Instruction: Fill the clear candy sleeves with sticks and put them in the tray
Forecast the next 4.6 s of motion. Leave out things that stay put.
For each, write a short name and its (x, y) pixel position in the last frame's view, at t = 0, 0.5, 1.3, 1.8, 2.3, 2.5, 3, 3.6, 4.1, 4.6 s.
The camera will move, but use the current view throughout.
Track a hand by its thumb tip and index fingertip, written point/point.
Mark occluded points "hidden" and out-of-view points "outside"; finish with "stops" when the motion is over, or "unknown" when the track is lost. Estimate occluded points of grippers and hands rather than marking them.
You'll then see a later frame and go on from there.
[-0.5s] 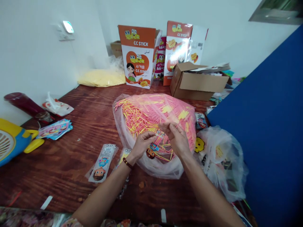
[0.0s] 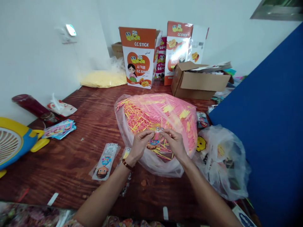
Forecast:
clear candy sleeve with cartoon print: (155, 139) (150, 144) (142, 143) (141, 146) (146, 149) (147, 148) (149, 149) (147, 151) (148, 150) (142, 148)
left hand: (154, 135)/(154, 134) (155, 142)/(151, 143) (147, 142)/(145, 142) (145, 144)/(145, 142) (151, 149)/(149, 149) (151, 149)/(150, 149) (152, 149)/(150, 150) (154, 149)/(149, 150) (155, 150)/(151, 149) (147, 152)/(145, 150)
right hand: (160, 135)/(160, 138) (160, 132)/(160, 135) (160, 142)/(161, 144) (161, 142)/(160, 144) (162, 124)/(162, 125) (158, 127)/(159, 129) (154, 132)/(155, 133) (153, 139)/(154, 143) (154, 139)/(156, 143) (146, 139)/(146, 135)

